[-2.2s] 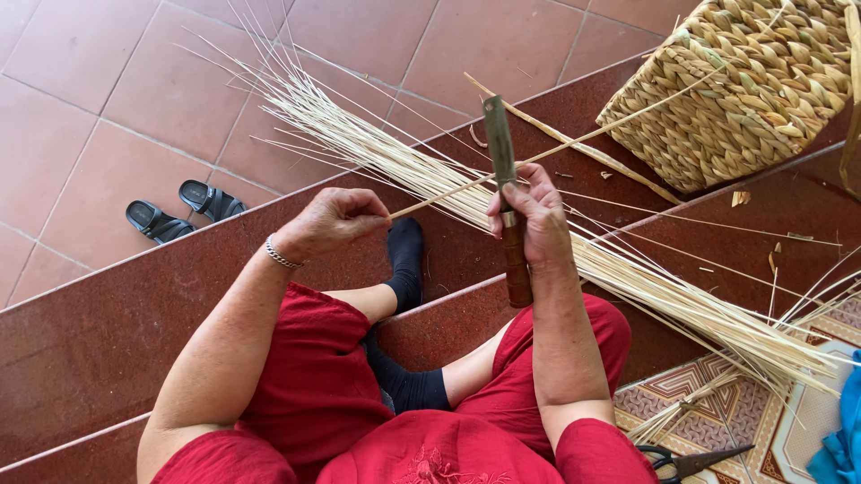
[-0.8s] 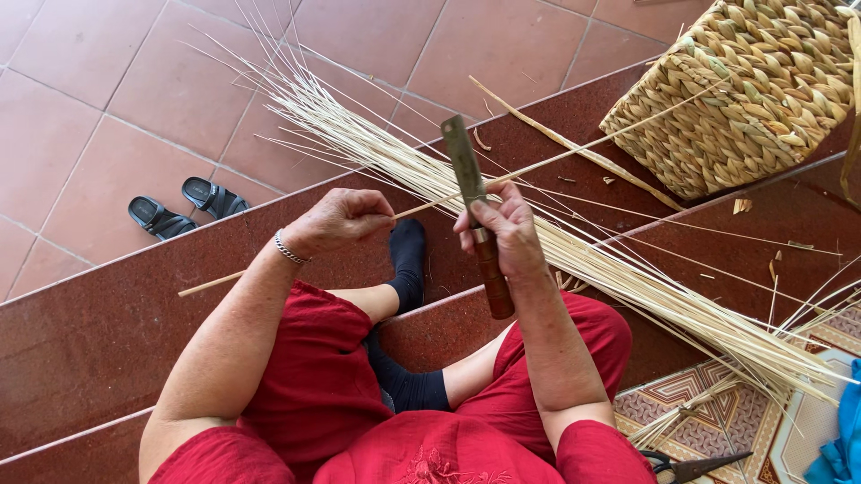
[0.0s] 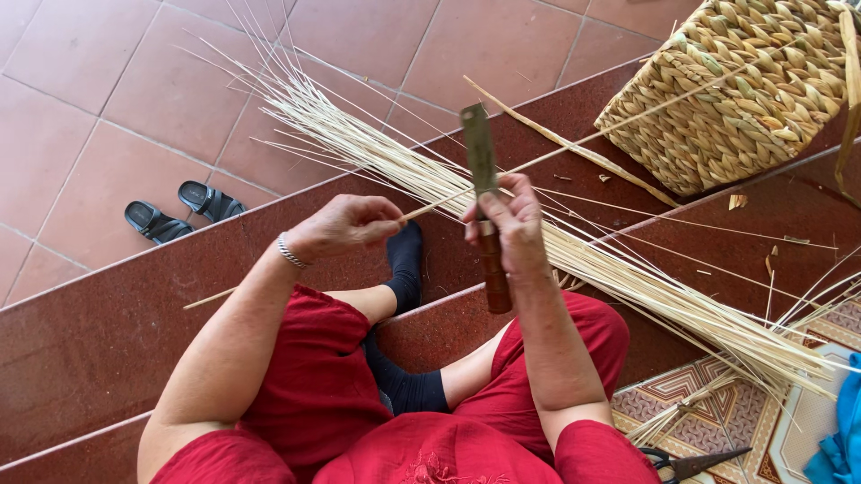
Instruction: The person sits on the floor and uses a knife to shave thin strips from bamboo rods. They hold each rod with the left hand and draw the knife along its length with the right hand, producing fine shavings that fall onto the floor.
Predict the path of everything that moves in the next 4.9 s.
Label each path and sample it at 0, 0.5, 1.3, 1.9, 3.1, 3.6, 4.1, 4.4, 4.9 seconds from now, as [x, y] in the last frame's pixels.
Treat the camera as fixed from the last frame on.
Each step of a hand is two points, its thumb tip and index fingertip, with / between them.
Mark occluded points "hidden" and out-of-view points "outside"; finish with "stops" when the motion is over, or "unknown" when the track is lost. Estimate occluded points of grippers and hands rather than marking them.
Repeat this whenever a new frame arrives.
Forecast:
wooden-handled knife: [486, 210] [541, 198] [623, 183] [558, 180] [653, 209] [677, 207] [665, 209] [667, 215] [647, 224]
thin bamboo strip: [464, 191] [429, 202] [176, 90] [171, 346] [224, 287] stops
thin bamboo strip: [654, 215] [654, 215] [654, 215] [654, 215] [654, 215] [654, 215] [722, 167] [690, 164] [734, 68]
left hand: [396, 229]/[400, 225] [368, 222]/[371, 223] [198, 114]/[194, 118] [165, 330]/[167, 331] [364, 155]/[369, 132] [521, 171]/[526, 163] [509, 178]/[525, 164] [508, 176]/[514, 175] [510, 76]/[511, 78]
right hand: [484, 194]/[488, 184] [545, 179]/[551, 170] [638, 163]/[645, 142] [561, 158]/[558, 146] [674, 196]/[671, 181] [696, 193]/[698, 173] [686, 191]/[690, 176] [684, 197]/[690, 179] [661, 213]/[659, 186]

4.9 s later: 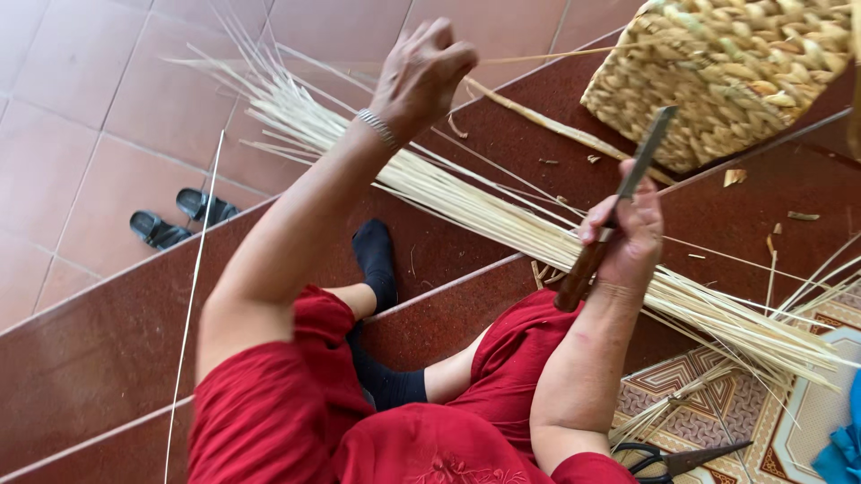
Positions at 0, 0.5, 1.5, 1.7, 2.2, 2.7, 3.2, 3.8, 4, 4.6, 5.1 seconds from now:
wooden-handled knife: [615, 211] [448, 230] [457, 221] [435, 236] [455, 225] [464, 220] [508, 203] [488, 211] [498, 208] [533, 193] [451, 224]
thin bamboo strip: [478, 62] [420, 196] [412, 202] [389, 216] [389, 217] [433, 201] [431, 198] [403, 209] [425, 199] [368, 192] [390, 207]
left hand: [462, 60]/[463, 62] [414, 206]/[418, 196] [403, 212]/[405, 204] [410, 214]/[416, 204] [404, 216]/[405, 207] [404, 222]/[407, 212] [385, 221]/[387, 215] [394, 217]/[394, 212] [378, 219]/[378, 214] [341, 204]/[340, 197] [388, 215]/[389, 205]
right hand: [628, 198]/[626, 168] [446, 218]/[443, 182] [453, 212]/[453, 185] [433, 224]/[431, 197] [454, 215]/[454, 186] [467, 207]/[469, 189] [508, 190]/[514, 176] [490, 200]/[493, 183] [503, 195]/[508, 181] [535, 183]/[544, 167] [453, 212]/[456, 186]

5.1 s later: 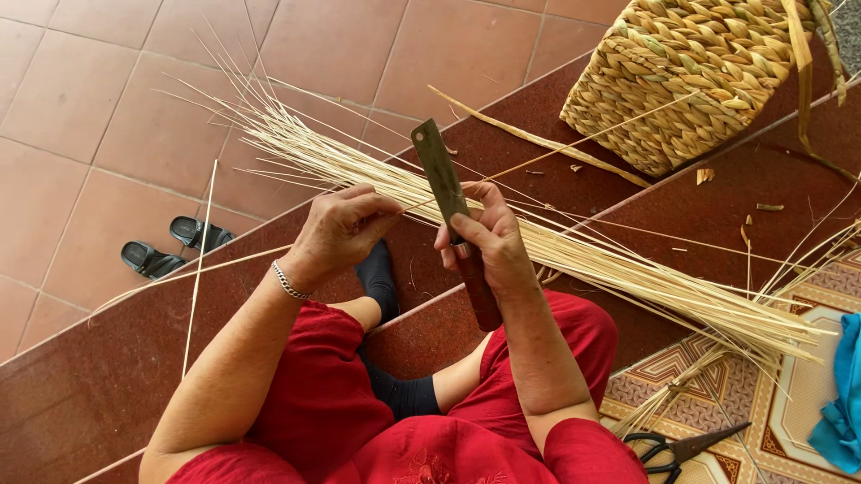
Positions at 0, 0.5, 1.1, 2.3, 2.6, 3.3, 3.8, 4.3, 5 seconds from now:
wooden-handled knife: [456, 226] [452, 229] [500, 208] [539, 197] [566, 196] [437, 235] [433, 241] [479, 212] [478, 213]
thin bamboo strip: [397, 214] [377, 224] [357, 225] [331, 220] [319, 220] [369, 228] [373, 228] [365, 225] [392, 208]
left hand: [396, 219]/[398, 210] [401, 220]/[403, 211] [381, 224]/[383, 217] [367, 214]/[370, 208] [357, 213]/[360, 207] [409, 215]/[415, 203] [402, 217]/[409, 206] [388, 222]/[389, 215] [386, 215]/[391, 207]
right hand: [458, 215]/[459, 191] [449, 219]/[450, 198] [503, 197]/[506, 178] [544, 183]/[549, 170] [573, 181]/[576, 168] [434, 223]/[435, 201] [431, 228]/[428, 205] [481, 199]/[483, 179] [479, 200]/[485, 165]

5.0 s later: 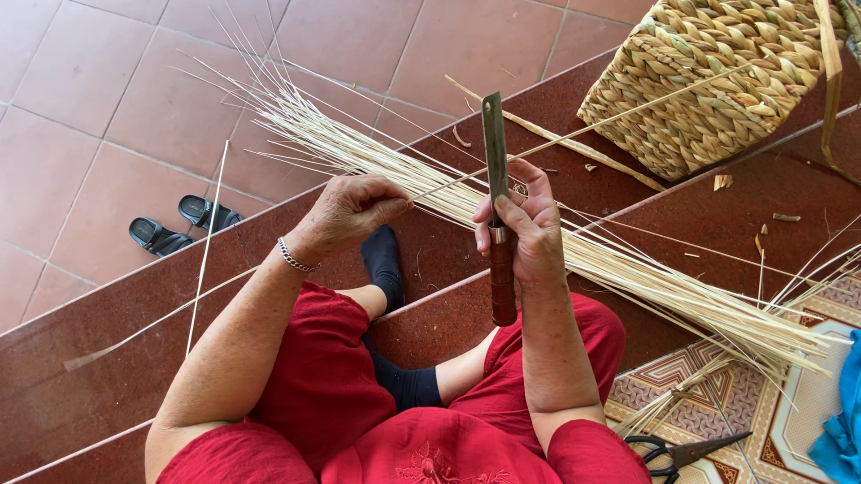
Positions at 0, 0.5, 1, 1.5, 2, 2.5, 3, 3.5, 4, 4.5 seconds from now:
wooden-handled knife: [498, 210] [494, 208] [529, 199] [494, 212] [529, 201] [546, 197] [473, 223] [467, 223] [514, 203] [548, 193]
thin bamboo strip: [410, 200] [406, 192] [372, 210] [396, 211] [385, 206] [425, 191] [417, 199] [391, 219] [387, 215] [429, 202]
left hand: [404, 208]/[409, 200] [406, 199]/[408, 192] [404, 198]/[407, 194] [407, 211]/[411, 204] [388, 209]/[392, 204] [386, 208]/[389, 202] [411, 207]/[420, 196] [418, 217]/[426, 212] [391, 220]/[400, 218] [380, 222]/[388, 221]
right hand: [499, 197]/[507, 161] [493, 198]/[500, 166] [532, 178]/[538, 149] [491, 198]/[494, 178] [529, 185]/[535, 164] [548, 177]/[551, 168] [471, 207]/[470, 176] [464, 213]/[464, 194] [516, 191]/[518, 173] [548, 179]/[554, 166]

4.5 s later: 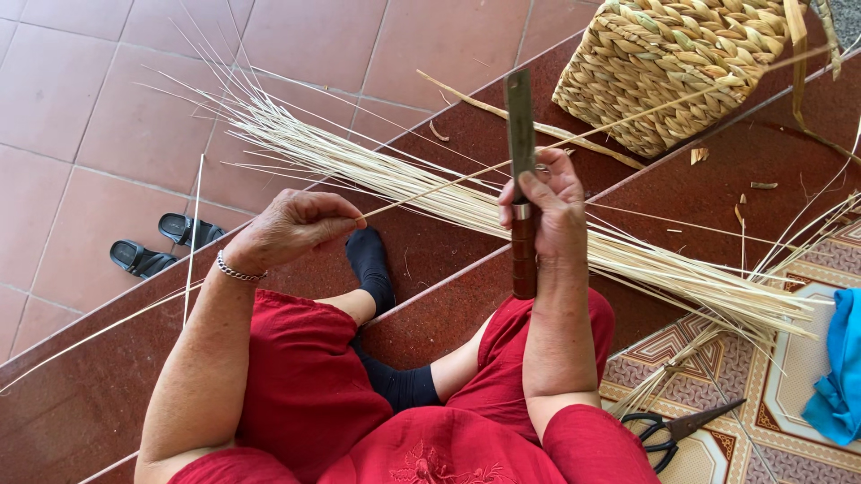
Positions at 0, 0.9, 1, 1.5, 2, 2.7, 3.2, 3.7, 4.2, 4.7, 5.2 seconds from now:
wooden-handled knife: [522, 186] [495, 194] [496, 194] [515, 183] [494, 193] [557, 177] [555, 179] [519, 189] [487, 206] [440, 236] [439, 233]
thin bamboo strip: [404, 203] [407, 203] [409, 201] [381, 209] [377, 219] [329, 218] [357, 158] [155, 103] [471, 75] [564, 104] [584, 109]
left hand: [356, 227]/[364, 225] [368, 222]/[375, 219] [366, 222]/[374, 219] [357, 226]/[364, 220] [389, 220]/[396, 212] [349, 218]/[357, 212] [409, 207]/[409, 179] [314, 134]/[315, 114] [374, 176]/[373, 164] [406, 207]/[413, 197] [404, 222]/[408, 214]
right hand: [521, 171]/[525, 158] [498, 183]/[502, 168] [499, 182]/[502, 168] [521, 171]/[525, 162] [492, 180]/[498, 172] [559, 165]/[566, 157] [569, 165]/[570, 155] [529, 164]/[526, 155] [491, 196]/[479, 160] [433, 219]/[428, 188] [436, 215]/[432, 197]

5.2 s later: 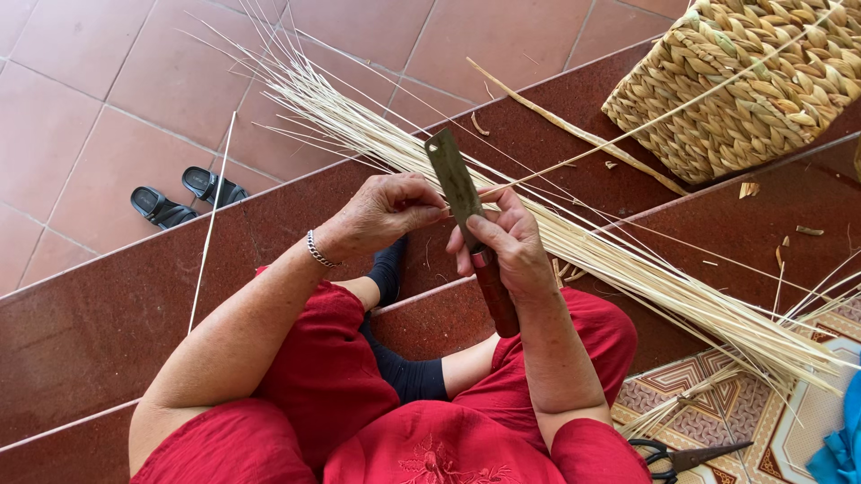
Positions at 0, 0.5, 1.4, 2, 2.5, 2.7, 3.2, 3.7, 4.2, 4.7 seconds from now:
wooden-handled knife: [474, 234] [493, 220] [490, 224] [481, 227] [471, 232] [477, 228] [519, 210] [534, 213] [550, 203] [494, 223]
thin bamboo strip: [646, 126] [637, 131] [622, 105] [635, 136] [637, 135] [631, 131] [638, 161] [608, 170] [559, 168] [526, 179]
left hand: [439, 218]/[444, 211] [424, 217]/[425, 211] [429, 202]/[429, 195] [419, 215]/[421, 209] [419, 214]/[420, 207] [419, 216]/[420, 210] [398, 200]/[402, 191] [439, 193]/[442, 182] [451, 188]/[454, 135] [452, 196]/[451, 191]
right hand: [473, 216]/[470, 196] [495, 201]/[494, 184] [490, 205]/[490, 174] [483, 206]/[479, 193] [472, 211]/[469, 191] [476, 207]/[473, 192] [524, 187]/[528, 178] [540, 195]/[547, 175] [557, 182]/[561, 171] [495, 201]/[498, 184]

